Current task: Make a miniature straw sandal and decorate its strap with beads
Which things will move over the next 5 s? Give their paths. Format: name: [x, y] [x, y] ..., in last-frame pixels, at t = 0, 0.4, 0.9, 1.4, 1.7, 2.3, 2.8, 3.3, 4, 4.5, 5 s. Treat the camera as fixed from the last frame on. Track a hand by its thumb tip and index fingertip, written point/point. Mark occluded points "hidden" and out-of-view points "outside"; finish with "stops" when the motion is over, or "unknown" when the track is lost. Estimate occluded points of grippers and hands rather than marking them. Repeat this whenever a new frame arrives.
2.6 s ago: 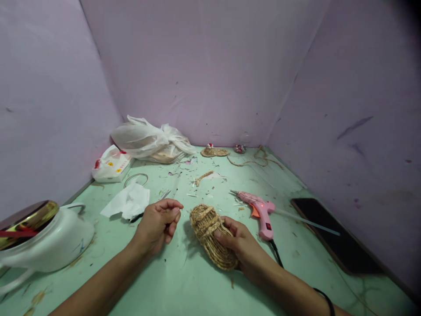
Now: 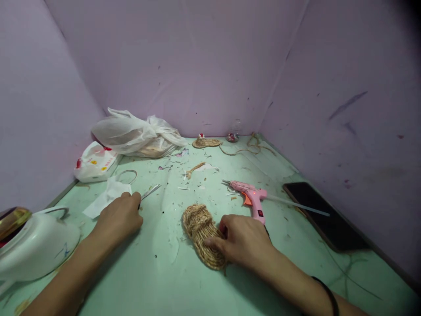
woven straw sandal with plain straps: [203, 235] [203, 228] [203, 227] [205, 226] [206, 228] [206, 228] [205, 228] [205, 229] [207, 231] [211, 213] [212, 203]
black-handled scissors: [145, 195] [145, 195] [145, 195] [123, 201] [124, 198] [123, 187] [126, 194] [163, 211] [170, 219] [164, 223] [151, 183]
crumpled white tissue: [109, 195] [99, 193] [92, 190] [83, 191] [75, 195] stops
left hand: [134, 214]/[139, 212] [124, 217]/[132, 210] [114, 200]/[116, 194] [111, 203]/[118, 193] [110, 208]/[116, 204] [118, 200]/[123, 195] [119, 205]/[126, 198] [158, 199]/[153, 209] [167, 208]/[166, 217] [162, 204]/[164, 214] [153, 198]/[160, 185]
right hand: [209, 239]/[224, 240] [214, 223]/[217, 222] [214, 222]/[218, 222] [214, 223]/[214, 220] [214, 224]/[211, 223] [214, 225]/[211, 225] [212, 224]/[210, 225] [214, 225]/[210, 225] [218, 232]/[213, 225] [219, 213]/[220, 208] [217, 211]/[214, 210]

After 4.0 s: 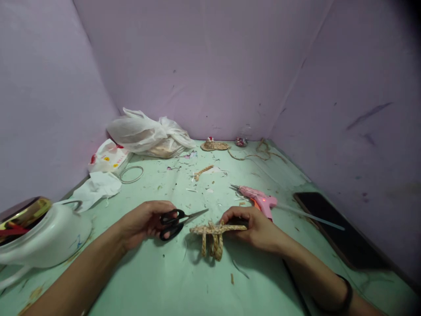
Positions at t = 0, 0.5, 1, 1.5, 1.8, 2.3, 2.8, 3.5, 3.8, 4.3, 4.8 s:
woven straw sandal with plain straps: [216, 234] [221, 217] [222, 207] [209, 226] [206, 220] [218, 220] [230, 229] stops
black-handled scissors: [183, 219] [177, 223] [170, 182] [174, 193] [169, 199] [181, 214] [194, 222] [199, 232] [199, 231] [199, 233] [197, 230]
left hand: [177, 208]/[176, 217] [172, 203]/[174, 213] [166, 197]/[172, 184] [184, 220]/[180, 184] [185, 216]/[176, 194] [199, 227]/[186, 210] [207, 244]/[199, 227] [193, 253]/[205, 217] [191, 254]/[209, 242] [184, 254]/[200, 254] [187, 252]/[203, 224]
right hand: [227, 236]/[222, 228] [229, 217]/[230, 212] [228, 215]/[224, 214] [223, 230]/[226, 235] [228, 201]/[212, 225] [234, 212]/[228, 204] [231, 208]/[230, 204] [233, 207]/[231, 202] [234, 207]/[233, 202] [236, 206]/[234, 201] [235, 210]/[234, 202]

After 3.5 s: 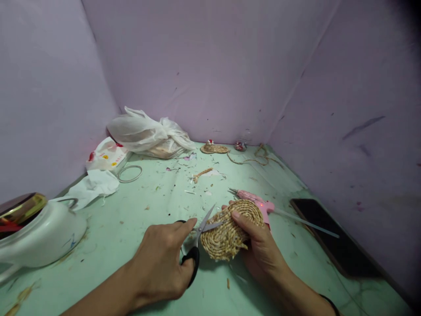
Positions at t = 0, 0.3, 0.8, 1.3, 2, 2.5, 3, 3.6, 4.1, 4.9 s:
woven straw sandal with plain straps: [229, 231] [230, 231] [232, 231] [231, 232] [229, 234] [226, 239] [227, 241] [226, 241] [224, 240] [221, 238]
left hand: [190, 256]/[203, 220] [188, 257]/[206, 245] [181, 256]/[197, 257] [184, 254]/[201, 226] [183, 255]/[200, 219] [177, 257]/[203, 231] [180, 261]/[204, 221] [178, 260]/[200, 220] [176, 255]/[201, 226] [179, 251]/[196, 217]
right hand: [232, 210]/[229, 206] [233, 210]/[231, 205] [235, 210]/[233, 205] [233, 214]/[232, 206] [231, 216]/[229, 208] [235, 215]/[226, 211] [233, 220]/[224, 214] [231, 220]/[223, 216] [233, 213]/[225, 212] [233, 218]/[221, 217]

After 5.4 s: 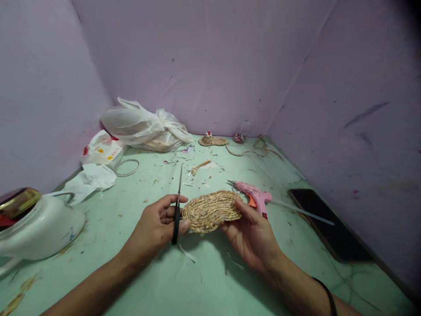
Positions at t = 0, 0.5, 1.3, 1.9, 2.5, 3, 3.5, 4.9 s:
woven straw sandal with plain straps: [210, 212] [206, 254] [203, 209] [215, 225] [213, 229] [214, 230] [215, 231] [211, 239]
black-handled scissors: [178, 205] [178, 207] [175, 204] [193, 218] [192, 217] [189, 212] [194, 223] [193, 228]
left hand: [192, 221]/[185, 201] [185, 231]/[190, 211] [191, 221]/[182, 200] [192, 235]/[200, 224] [197, 236]/[199, 220] [178, 236]/[191, 210] [178, 245]/[194, 207] [170, 245]/[195, 212]
right hand: [233, 197]/[227, 193] [219, 222]/[209, 220] [216, 211]/[218, 194] [220, 215]/[221, 202] [219, 220]/[219, 204] [216, 220]/[213, 216] [210, 230]/[208, 220] [206, 240]/[206, 234]

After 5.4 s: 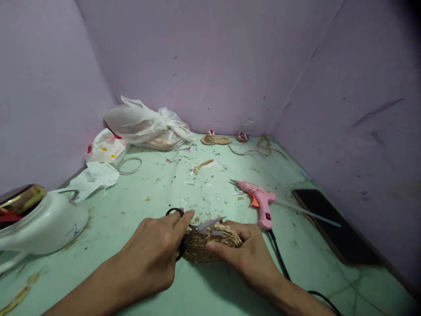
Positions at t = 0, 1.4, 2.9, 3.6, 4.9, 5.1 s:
woven straw sandal with plain straps: [210, 243] [212, 245] [213, 245] [212, 249] [203, 217] [205, 216]
black-handled scissors: [195, 230] [197, 238] [197, 234] [196, 238] [149, 187] [145, 189]
left hand: [168, 246]/[196, 215] [166, 257]/[200, 216] [178, 258]/[200, 217] [170, 257]/[200, 224] [145, 192]/[147, 196] [177, 205]/[181, 196]
right hand: [207, 247]/[208, 246] [202, 257]/[209, 262] [206, 243]/[205, 242] [205, 249]/[203, 246] [212, 225]/[211, 222] [213, 219]/[213, 219]

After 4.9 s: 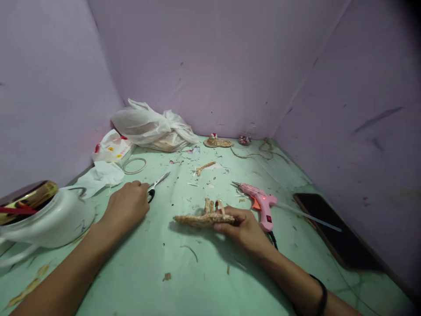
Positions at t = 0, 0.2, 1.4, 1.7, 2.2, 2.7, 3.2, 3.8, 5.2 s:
woven straw sandal with plain straps: [205, 217] [207, 216] [196, 203] [197, 205] stops
pink hot glue gun: [261, 200] [261, 200] [261, 200] [254, 198] [264, 198] [252, 218] [253, 220] hidden [253, 211]
left hand: [149, 191]/[151, 195] [180, 204]/[184, 196] [187, 204]/[189, 195] [187, 208]/[191, 202] [188, 208]/[193, 203] [190, 210]/[196, 205] [191, 212]/[197, 207] [191, 213]/[198, 207] [189, 210]/[194, 204]
right hand: [214, 225]/[213, 222] [215, 219]/[215, 219] [254, 199]/[274, 221] [250, 208]/[259, 211] [259, 214]/[250, 210] [244, 231]/[241, 234] [244, 233]/[232, 221] unknown

